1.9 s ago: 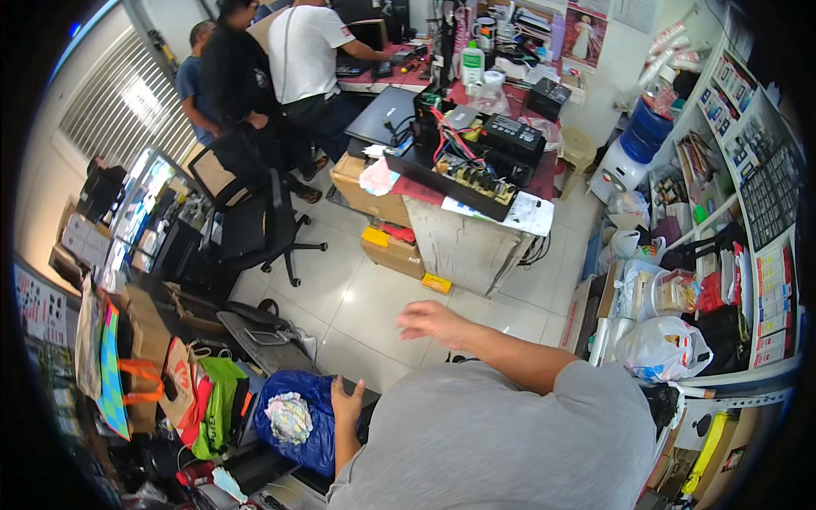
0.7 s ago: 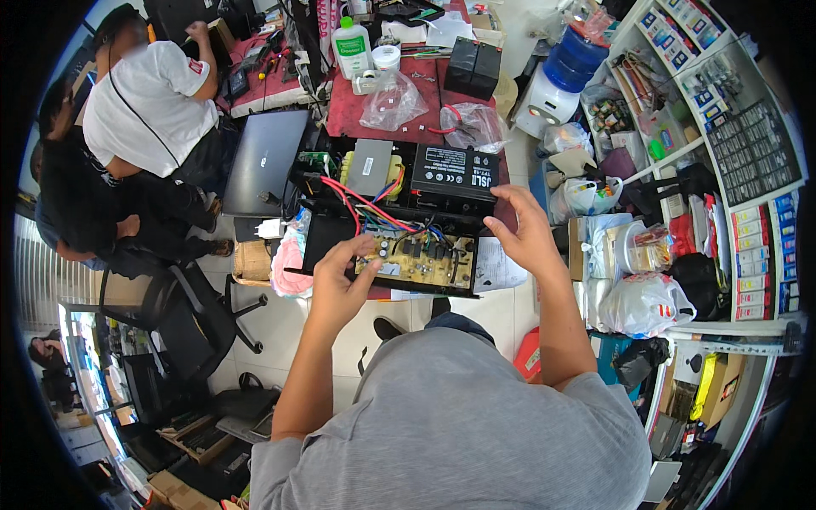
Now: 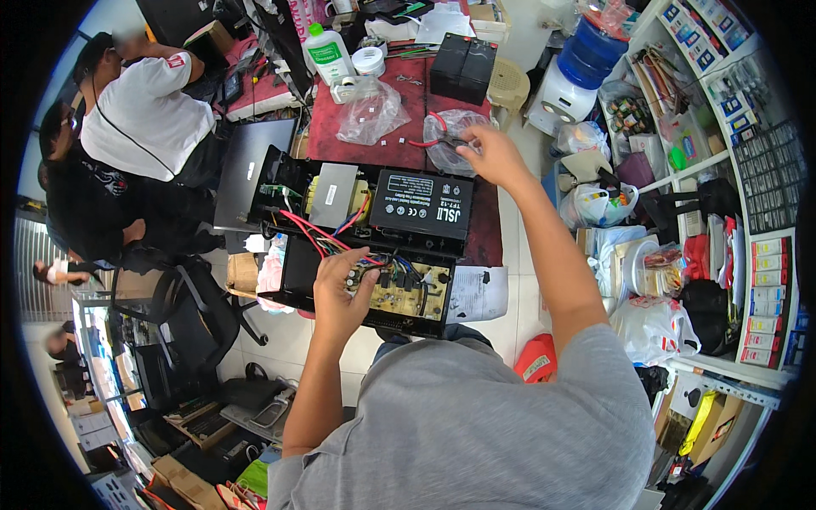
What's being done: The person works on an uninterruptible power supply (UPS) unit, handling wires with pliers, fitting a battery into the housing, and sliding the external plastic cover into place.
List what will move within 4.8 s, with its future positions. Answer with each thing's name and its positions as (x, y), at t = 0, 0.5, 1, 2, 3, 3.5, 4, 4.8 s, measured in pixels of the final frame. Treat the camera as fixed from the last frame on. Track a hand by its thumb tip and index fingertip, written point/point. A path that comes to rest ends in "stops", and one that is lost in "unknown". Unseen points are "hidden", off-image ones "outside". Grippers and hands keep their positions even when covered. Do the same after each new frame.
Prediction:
red-handled bent-nose pliers: (440, 135) (436, 128) (456, 208) (388, 358) (422, 283) (412, 259) (411, 255) (411, 251)
left hand: (372, 272)/(364, 252) (354, 308)/(343, 289) (443, 283)/(431, 238) (373, 330)/(377, 324) (339, 261)/(334, 231) (365, 223)/(372, 192) (364, 246)/(368, 207) (369, 220)/(382, 175)
right hand: (460, 152)/(465, 137) (434, 135)/(438, 127) (465, 224)/(468, 210) (404, 352)/(391, 326) (431, 292)/(438, 264) (424, 268)/(423, 245) (427, 265)/(424, 236) (426, 261)/(431, 238)

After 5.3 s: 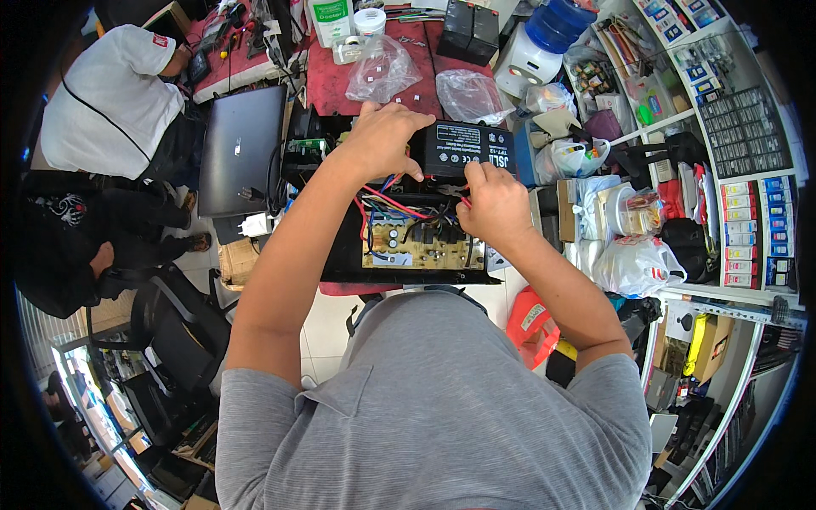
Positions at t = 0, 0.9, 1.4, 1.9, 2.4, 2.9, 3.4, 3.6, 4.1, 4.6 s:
left hand: (411, 177)/(430, 119) (412, 176)/(430, 119) (411, 179)/(430, 118) (414, 178)/(430, 117) (413, 178)/(430, 119) (411, 177)/(429, 119) (410, 176)/(427, 119) (411, 178)/(426, 118) (412, 182)/(428, 114) (421, 197)/(429, 114)

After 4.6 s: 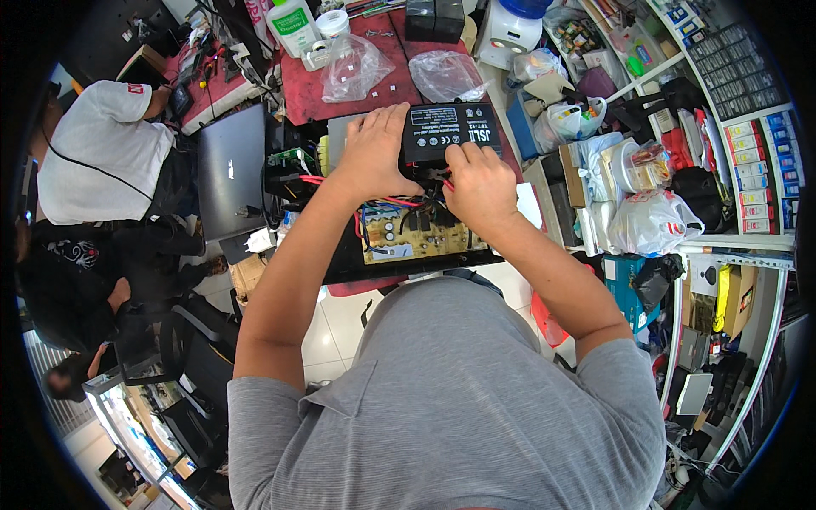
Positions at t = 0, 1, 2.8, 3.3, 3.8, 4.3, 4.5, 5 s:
red-handled bent-nose pliers: (445, 182) (470, 176) (459, 198) (459, 211) (455, 199) (459, 198) (459, 197) (447, 193)
left hand: (412, 185)/(404, 102) (401, 166)/(409, 102) (412, 166)/(420, 106) (415, 166)/(422, 104) (423, 163)/(426, 104) (425, 137)/(430, 107) (426, 135)/(431, 107) (428, 160)/(429, 104)
right hand: (453, 181)/(455, 164) (461, 194)/(464, 199) (452, 188)/(465, 210) (446, 183)/(452, 212) (441, 175)/(447, 201) (442, 173)/(452, 198) (441, 173)/(453, 195) (430, 173)/(441, 193)

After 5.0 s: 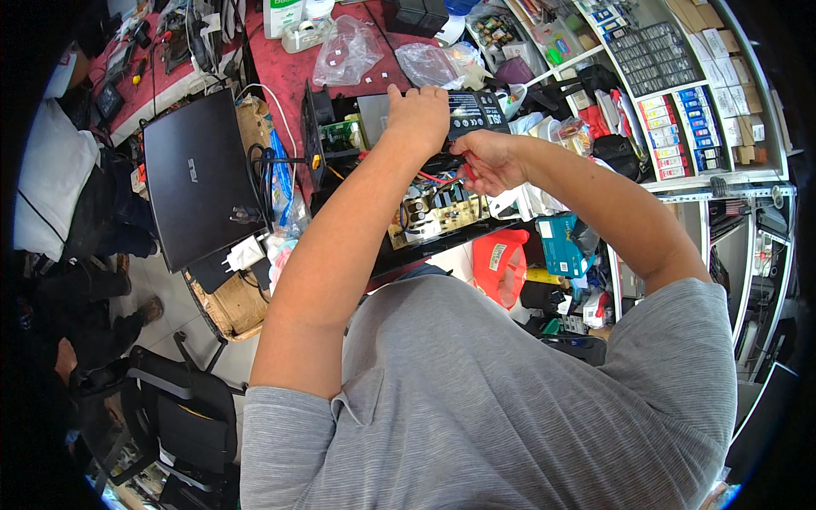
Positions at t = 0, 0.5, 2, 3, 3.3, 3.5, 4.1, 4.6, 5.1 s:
red-handled bent-nose pliers: (465, 170) (459, 173) (451, 174) (498, 178) (507, 178) (507, 179) (511, 179) (507, 192) (502, 172)
left hand: (434, 143)/(434, 91) (433, 145)/(435, 96) (427, 141)/(434, 95) (420, 151)/(424, 84) (419, 154)/(428, 85) (418, 156)/(431, 86) (415, 154)/(422, 87) (400, 151)/(418, 89) (402, 150)/(418, 90)
right hand: (446, 153)/(459, 171) (455, 161)/(465, 163) (442, 163)/(458, 162) (498, 188)/(499, 169) (506, 187)/(506, 167) (507, 187)/(505, 170) (510, 190)/(508, 173) (507, 201)/(506, 185) (501, 180)/(501, 162)

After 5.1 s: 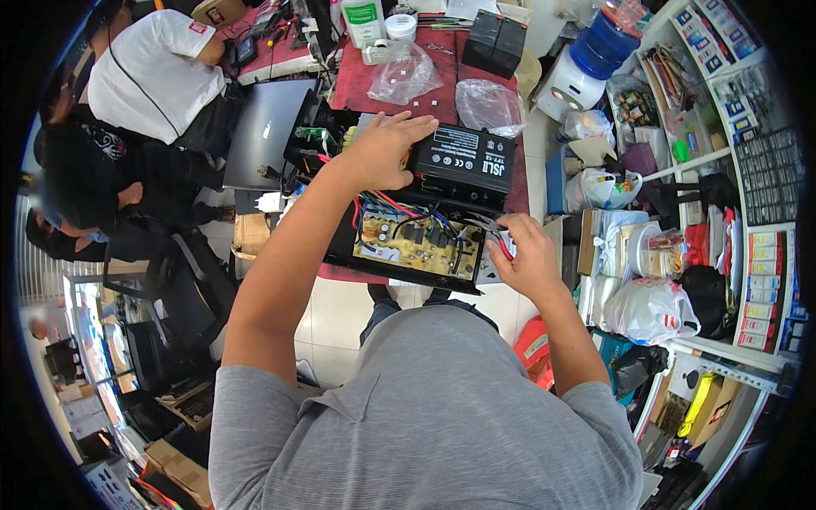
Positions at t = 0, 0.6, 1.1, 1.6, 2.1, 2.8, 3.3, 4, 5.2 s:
red-handled bent-nose pliers: (497, 235) (492, 210) (486, 206) (526, 189) (527, 184) (513, 223) (544, 146) (529, 113) (493, 233)
red battery lead wire: (393, 204) (393, 204) (393, 204) (393, 204) (393, 204) (393, 204) (393, 204) (349, 178) (355, 181)
left hand: (401, 172)/(434, 120) (406, 176)/(436, 124) (406, 178)/(437, 125) (411, 181)/(438, 124) (406, 183)/(436, 122) (338, 224)/(327, 188) (370, 234)/(367, 212) (400, 223)/(409, 215) (422, 226)/(415, 210)
right hand: (492, 243)/(501, 223) (492, 218)/(500, 197) (485, 212)/(491, 191) (506, 193)/(519, 187) (507, 186)/(517, 183) (509, 230)/(525, 217) (531, 151)/(544, 143) (520, 119)/(521, 114) (484, 240)/(486, 232)

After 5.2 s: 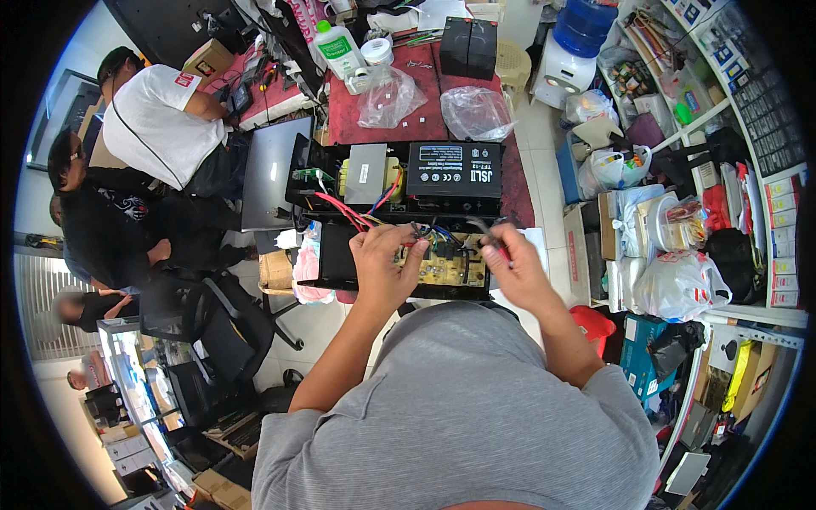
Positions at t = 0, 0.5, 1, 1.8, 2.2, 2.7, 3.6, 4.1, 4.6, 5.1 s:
red-handled bent-nose pliers: (493, 240) (452, 259) (450, 262) (455, 261) (452, 266) (418, 287) (417, 291) (419, 287) (415, 288) (412, 286)
red battery lead wire: (353, 213) (338, 223) (337, 223) (339, 221) (336, 222) (327, 236) (329, 231) stops
left hand: (424, 244)/(415, 230) (427, 252)/(419, 237) (427, 252)/(421, 237) (429, 252)/(425, 242) (426, 259)/(419, 250) (399, 285)/(396, 279) (401, 286)/(399, 278) (402, 285)/(398, 276) (384, 286)/(392, 279) (386, 285)/(390, 277)
right hand: (485, 249)/(487, 240) (444, 266)/(458, 253) (438, 267)/(455, 254) (447, 265)/(458, 255) (443, 272)/(454, 260) (413, 303)/(419, 279) (400, 304)/(420, 288) (407, 299)/(415, 281) (401, 303)/(410, 282) (399, 301)/(415, 285)

